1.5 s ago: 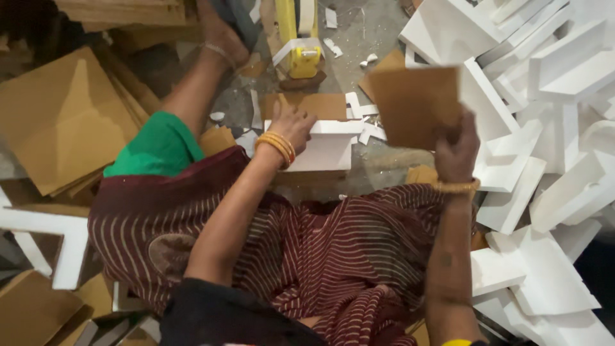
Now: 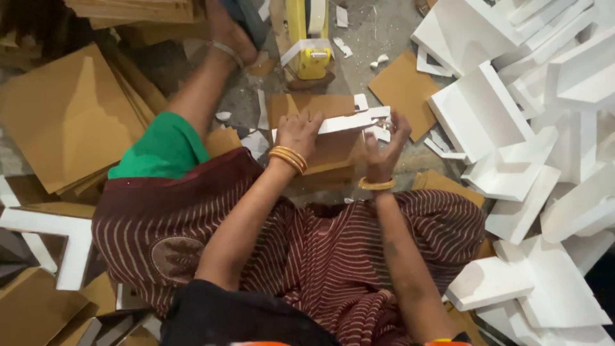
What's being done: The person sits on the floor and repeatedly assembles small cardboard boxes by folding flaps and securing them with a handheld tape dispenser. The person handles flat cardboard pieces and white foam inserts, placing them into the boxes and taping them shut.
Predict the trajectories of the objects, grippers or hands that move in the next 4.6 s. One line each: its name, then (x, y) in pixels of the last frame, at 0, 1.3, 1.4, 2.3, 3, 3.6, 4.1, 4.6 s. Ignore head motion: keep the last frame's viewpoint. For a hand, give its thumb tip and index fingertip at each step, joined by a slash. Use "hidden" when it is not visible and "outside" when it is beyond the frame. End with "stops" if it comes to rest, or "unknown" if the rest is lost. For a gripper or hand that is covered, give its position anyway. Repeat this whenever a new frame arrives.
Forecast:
white L-shaped foam insert: (336, 124) (301, 104) (303, 102) (302, 91) (306, 104) (311, 108) (336, 108) (328, 102)
folded brown cardboard piece: (332, 150) (306, 131) (308, 129) (311, 124) (309, 129) (311, 137) (329, 134) (326, 131)
left hand: (309, 133)/(317, 116) (290, 108)/(290, 92) (291, 107)/(291, 91) (292, 103)/(293, 86) (294, 107)/(297, 90) (296, 110)/(303, 93) (286, 110)/(294, 98) (291, 110)/(301, 94)
right hand: (369, 132)/(394, 109) (352, 57)/(347, 52) (331, 41)/(327, 45) (334, 108)/(337, 112) (330, 87)/(322, 84) (338, 95)/(340, 84) (385, 104)/(372, 81) (333, 84)/(329, 85)

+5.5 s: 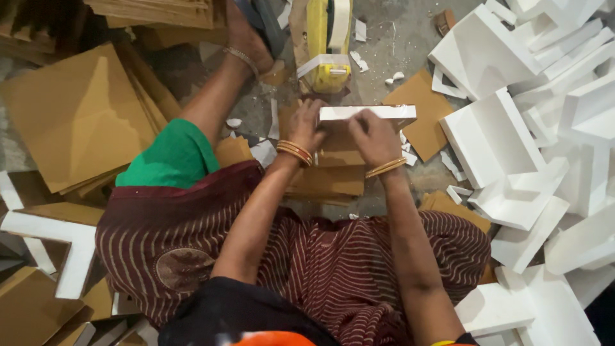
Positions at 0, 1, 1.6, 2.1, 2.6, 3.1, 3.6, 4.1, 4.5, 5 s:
white L-shaped foam insert: (367, 113) (352, 137) (371, 96) (320, 116) (319, 110) (320, 106) (322, 110) (329, 136) (331, 136) (346, 134)
folded brown cardboard piece: (346, 144) (351, 165) (379, 136) (320, 142) (321, 140) (322, 137) (323, 140) (322, 162) (325, 164) (339, 160)
left hand: (325, 130)/(323, 107) (323, 143)/(323, 126) (347, 141)/(334, 119) (307, 122)/(315, 105) (309, 115)/(312, 101) (310, 120)/(312, 101) (308, 122)/(317, 100) (320, 139)/(330, 125) (322, 135)/(330, 127) (302, 138)/(307, 122)
right hand: (354, 125)/(357, 125) (357, 123)/(363, 111) (395, 138)/(398, 129) (371, 96)/(369, 90) (345, 119)/(342, 121) (339, 122)/(345, 126) (343, 93)/(339, 86) (346, 124)/(343, 120) (351, 153)/(353, 132) (371, 89)/(365, 77)

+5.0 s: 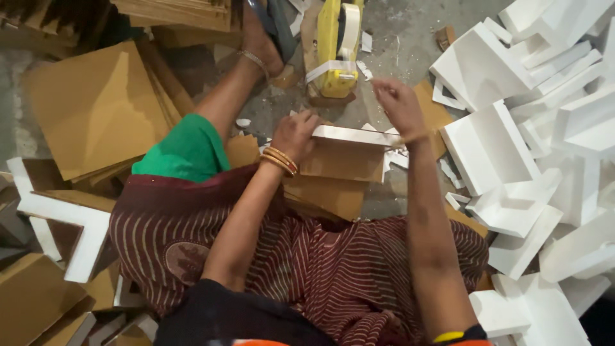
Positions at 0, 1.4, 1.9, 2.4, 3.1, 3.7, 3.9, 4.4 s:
white L-shaped foam insert: (354, 136) (359, 121) (356, 142) (363, 150) hidden hidden hidden hidden
folded brown cardboard piece: (346, 161) (350, 148) (352, 169) (358, 178) hidden hidden hidden hidden
white L-shaped foam insert: (489, 147) (489, 147) (489, 147) (489, 147) (489, 147) (489, 147) (481, 146) (345, 213)
small stack of cardboard sheets: (325, 194) (325, 194) (325, 194) (325, 194) (350, 183) (334, 188) (338, 191) (326, 202)
left hand: (311, 138)/(317, 123) (323, 136)/(325, 115) (317, 140)/(328, 125) (326, 146)/(334, 134) (321, 164)/(316, 139) (315, 182)/(334, 144) (315, 183)/(333, 145) (314, 156)/(318, 120)
right hand: (380, 94)/(374, 82) (352, 105)/(357, 100) (356, 131)/(352, 129) (377, 166)/(386, 148) (339, 177)/(344, 148) (485, 156)/(531, 134) (488, 167)/(520, 152) (371, 211)/(372, 189)

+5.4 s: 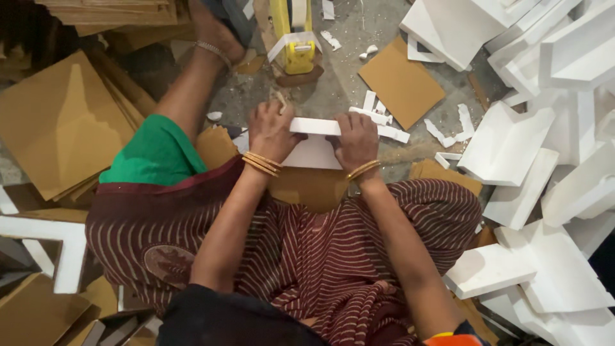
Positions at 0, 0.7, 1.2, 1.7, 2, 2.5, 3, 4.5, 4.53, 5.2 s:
white L-shaped foam insert: (315, 142) (329, 138) (326, 131) (331, 134) (330, 131) (327, 136) (325, 115) (325, 104) (325, 101) (314, 78)
folded brown cardboard piece: (401, 82) (401, 82) (405, 64) (405, 107) (385, 104) (440, 80) (304, 149) (317, 136) (317, 133) (312, 111)
small stack of cardboard sheets: (309, 185) (309, 185) (309, 185) (309, 185) (309, 185) (309, 185) (309, 185) (306, 172) (306, 171) (299, 150)
left hand: (303, 138)/(293, 116) (305, 135)/(303, 105) (308, 131)/(304, 111) (309, 132)/(305, 111) (309, 131)/(304, 114) (311, 131)/(308, 110) (320, 126)/(307, 109) (303, 120)/(303, 98) (301, 117)/(302, 95) (286, 87)/(289, 74)
right hand: (331, 138)/(337, 115) (384, 91)/(393, 80) (391, 101)/(403, 79) (423, 108)/(439, 89) (396, 114)/(416, 94) (461, 100)/(467, 93) (332, 134)/(328, 128) (322, 206)/(307, 167) (323, 203)/(307, 164) (321, 167)/(311, 142)

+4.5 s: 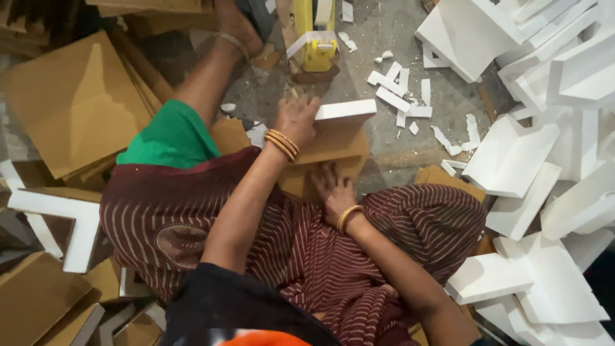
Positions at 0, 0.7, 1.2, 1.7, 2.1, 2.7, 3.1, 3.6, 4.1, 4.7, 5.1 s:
white L-shaped foam insert: (338, 111) (329, 89) (325, 87) (305, 93) (305, 90) (309, 92) (310, 94) (316, 103) (318, 103) (332, 104) (339, 97)
folded brown cardboard piece: (329, 142) (325, 120) (322, 119) (307, 122) (307, 119) (312, 123) (310, 122) (312, 128) (317, 131) (326, 132) (333, 125)
small stack of cardboard sheets: (312, 178) (309, 155) (307, 148) stops
left hand: (312, 125)/(315, 103) (298, 94)/(303, 82) (297, 97)/(302, 79) (293, 97)/(293, 90) (294, 95)/(295, 85) (296, 95)/(300, 86) (298, 95)/(301, 84) (304, 102)/(307, 87) (307, 105)/(311, 89) (290, 110)/(295, 87) (301, 109)/(300, 89)
right hand: (326, 210)/(313, 171) (327, 175)/(319, 150) (350, 100)/(350, 73) (351, 72)/(347, 52) (334, 58)/(332, 59) (332, 112)/(334, 110) (345, 81)/(341, 74) (334, 91)/(326, 87) (335, 106)/(337, 89) (362, 115)/(367, 94) (386, 100)/(373, 75)

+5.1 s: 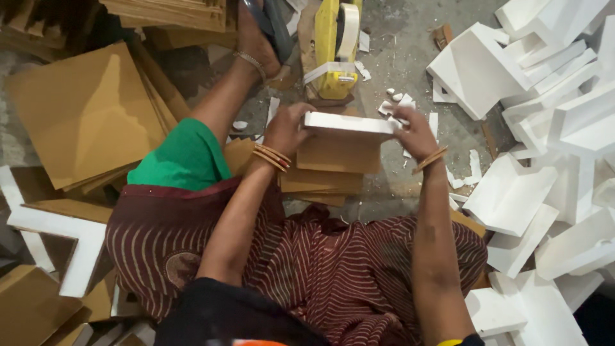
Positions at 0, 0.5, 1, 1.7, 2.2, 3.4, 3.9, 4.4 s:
white L-shaped foam insert: (349, 125) (344, 123) (366, 118) (364, 118) (354, 145) (356, 120) (330, 129) (332, 123)
folded brown cardboard piece: (341, 152) (341, 153) (372, 151) (351, 151) (351, 171) (355, 151) (330, 158) (331, 153)
left hand: (310, 133)/(311, 114) (323, 133)/(323, 114) (329, 125)/(326, 101) (324, 131)/(322, 105) (321, 148)/(325, 129) (331, 138)/(333, 116) (319, 133)/(325, 112) (323, 127)/(325, 116)
right hand: (394, 132)/(383, 107) (351, 103)/(348, 104) (336, 136)/(333, 133) (346, 99)/(350, 100) (342, 129)/(341, 127) (360, 174)/(365, 154) (355, 74)/(349, 75) (352, 144)/(348, 141)

